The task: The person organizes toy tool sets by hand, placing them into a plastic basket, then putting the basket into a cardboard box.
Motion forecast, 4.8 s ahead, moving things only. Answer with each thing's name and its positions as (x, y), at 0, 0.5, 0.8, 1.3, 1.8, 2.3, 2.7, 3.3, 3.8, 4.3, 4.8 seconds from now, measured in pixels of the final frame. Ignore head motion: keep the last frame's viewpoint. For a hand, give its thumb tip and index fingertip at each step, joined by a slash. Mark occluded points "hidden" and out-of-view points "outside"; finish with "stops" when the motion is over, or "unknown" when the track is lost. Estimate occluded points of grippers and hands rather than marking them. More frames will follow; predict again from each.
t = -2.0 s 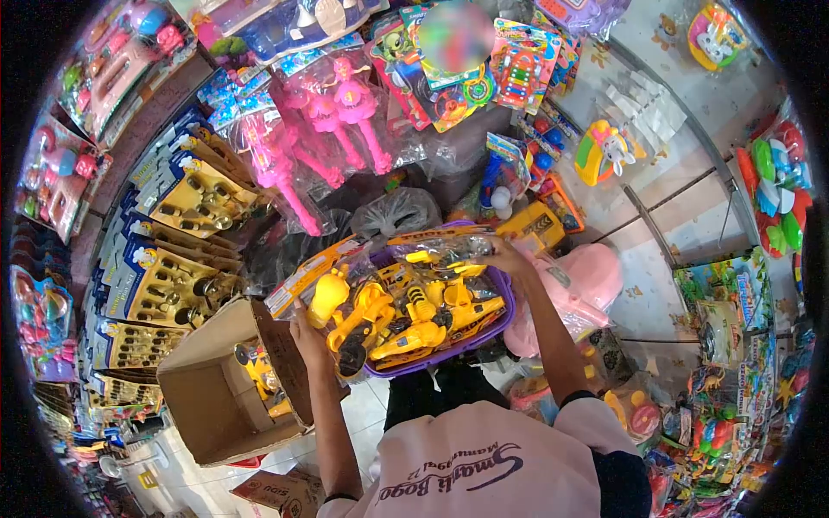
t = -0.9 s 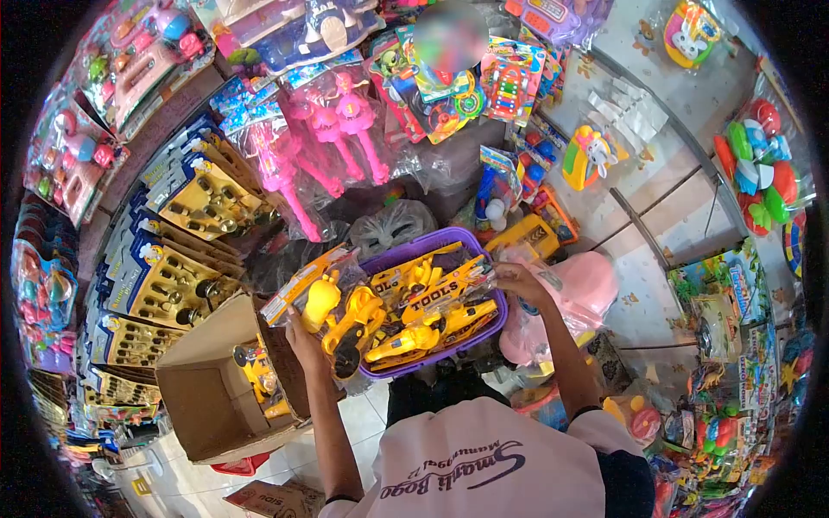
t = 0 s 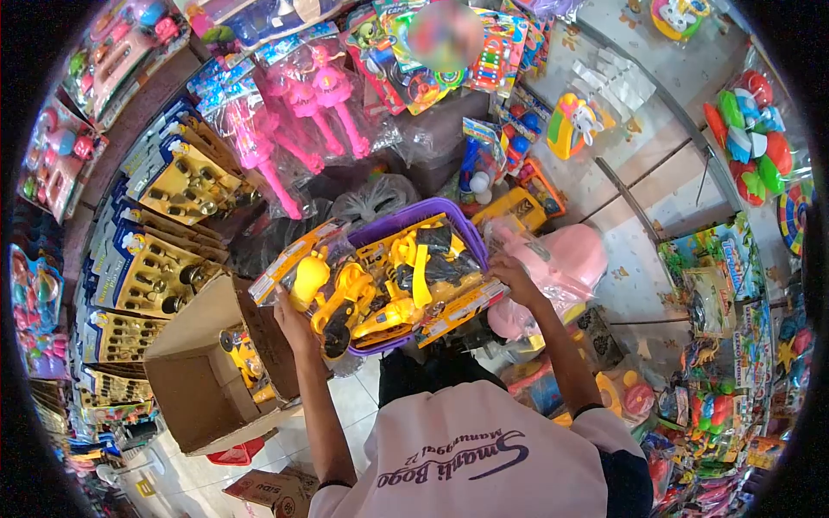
bagged yellow toy tool set with drill: (319, 289) (322, 291) (319, 291) (318, 289) (322, 286) (336, 265) (355, 258) (333, 240) (347, 256) (364, 277) (370, 282)
left hand: (279, 288)/(292, 281) (281, 290)/(294, 283) (280, 294)/(294, 287) (277, 289)/(292, 281) (285, 288)/(301, 280) (301, 274)/(319, 267) (319, 266)/(328, 262) (297, 255)/(298, 247) (291, 289)/(300, 271) (322, 289)/(330, 284) (354, 291)/(342, 277)
right hand: (495, 287)/(489, 275) (457, 258)/(454, 233) (444, 244)/(450, 225) (455, 219)/(455, 215) (423, 253)/(427, 227) (407, 245)/(399, 237) (386, 261)/(386, 237) (361, 234)/(365, 210) (379, 251)/(382, 243) (408, 296)/(401, 275) (398, 263)/(390, 266)

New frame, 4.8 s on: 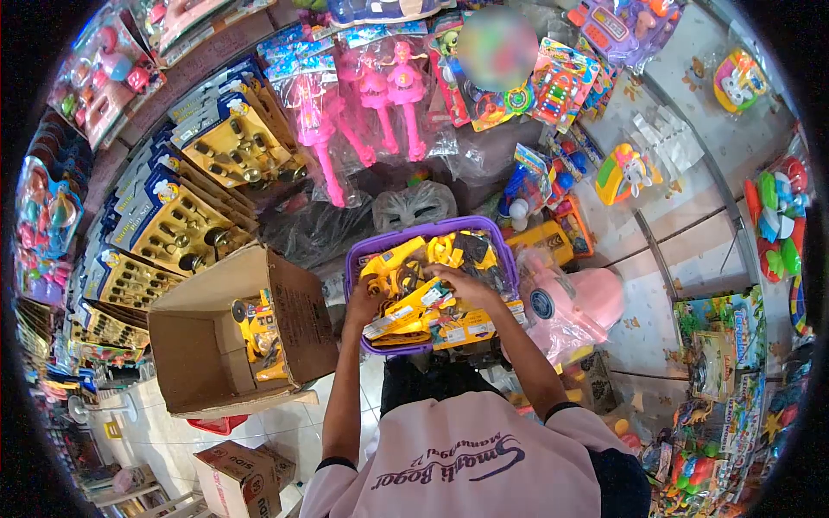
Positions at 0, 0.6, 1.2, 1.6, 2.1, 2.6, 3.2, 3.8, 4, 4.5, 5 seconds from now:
left hand: (385, 290)/(375, 274) (378, 285)/(367, 270) (393, 301)/(372, 274) (401, 304)/(381, 277) (407, 307)/(378, 276) (409, 313)/(378, 277) (402, 294)/(387, 267) (383, 398)/(386, 386) (370, 411)/(371, 403) (356, 405)/(355, 401) (303, 434)/(306, 432)
right hand: (438, 273)/(427, 274) (429, 312)/(423, 276) (429, 317)/(415, 279) (427, 326)/(418, 283) (429, 328)/(433, 300) (438, 329)/(449, 309) (407, 299)/(416, 268) (427, 385)/(432, 375) (432, 411)/(437, 408) (419, 435)/(421, 432) (383, 485)/(384, 483)

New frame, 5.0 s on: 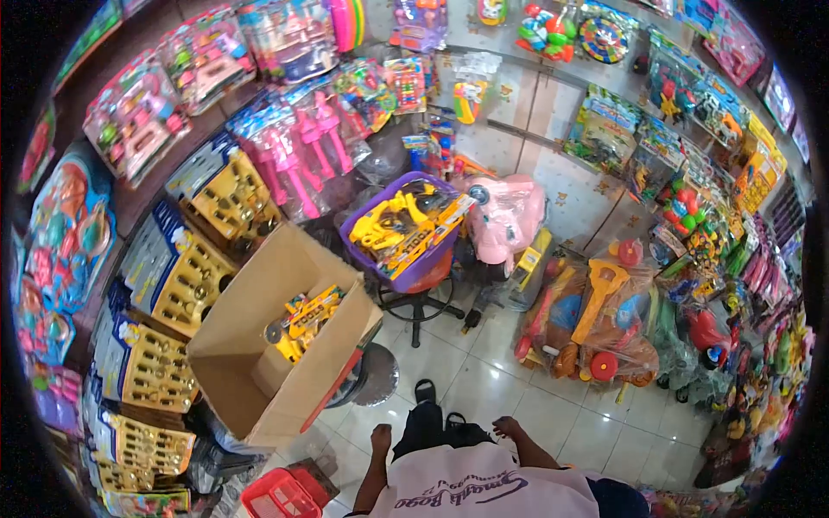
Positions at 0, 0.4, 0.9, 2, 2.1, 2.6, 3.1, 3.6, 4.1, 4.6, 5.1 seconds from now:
bagged yellow toy tool set with grinder: (293, 330) (293, 330) (293, 330) (294, 336) (294, 338) (287, 337) (258, 347) (219, 340) (203, 317) (178, 303) (184, 327)
left hand: (388, 425)/(390, 425) (360, 453)/(358, 452) (259, 444)/(264, 442) (284, 344)/(280, 337) (282, 338)/(278, 334) (280, 332)/(282, 332) (249, 341)/(251, 331) (205, 351)/(202, 336) (203, 354)/(201, 340) (175, 347)/(164, 339) (181, 326)/(180, 313)
right hand: (491, 423)/(492, 425) (450, 424)/(452, 423) (352, 425)/(355, 422) (294, 336)/(291, 318) (300, 340)/(295, 320) (294, 331)/(295, 320) (274, 325)/(277, 317) (234, 317)/(241, 294) (204, 280)/(211, 265) (165, 279)/(171, 261) (174, 307)/(178, 290)

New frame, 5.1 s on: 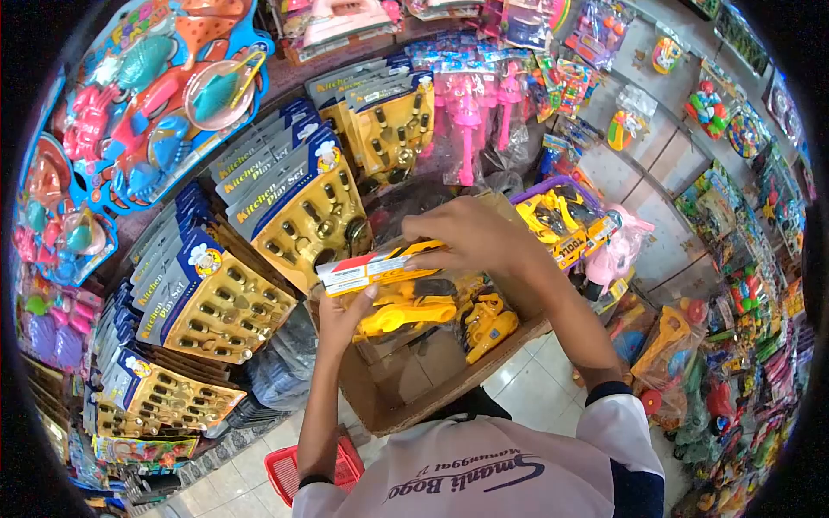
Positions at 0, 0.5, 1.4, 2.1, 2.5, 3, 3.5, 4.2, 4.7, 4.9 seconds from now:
bagged yellow toy tool set with grinder: (395, 293) (359, 272) (372, 261) (374, 259) (377, 265) (386, 256) (387, 288) (381, 278) (544, 247) (594, 221)
bagged yellow toy tool set with blower: (486, 321) (486, 321) (473, 322) (479, 321) (475, 313) (446, 308) (437, 316) (452, 287) (602, 253) (634, 248)
left hand: (369, 287)/(362, 264) (311, 280)/(311, 268) (335, 268)/(340, 261) (334, 265)/(343, 258) (340, 274)/(348, 264) (374, 287)/(384, 280) (382, 303)/(396, 296) (405, 289)/(406, 277) (571, 256)/(546, 229) (616, 231)/(592, 210)
right hand: (415, 264)/(424, 239) (444, 219)/(442, 200) (453, 294)/(440, 280) (481, 289)/(476, 286) (507, 300)/(503, 292) (485, 251)/(489, 233) (441, 228)/(452, 213) (519, 276)/(530, 239) (643, 245)/(643, 220) (666, 236)/(666, 224)

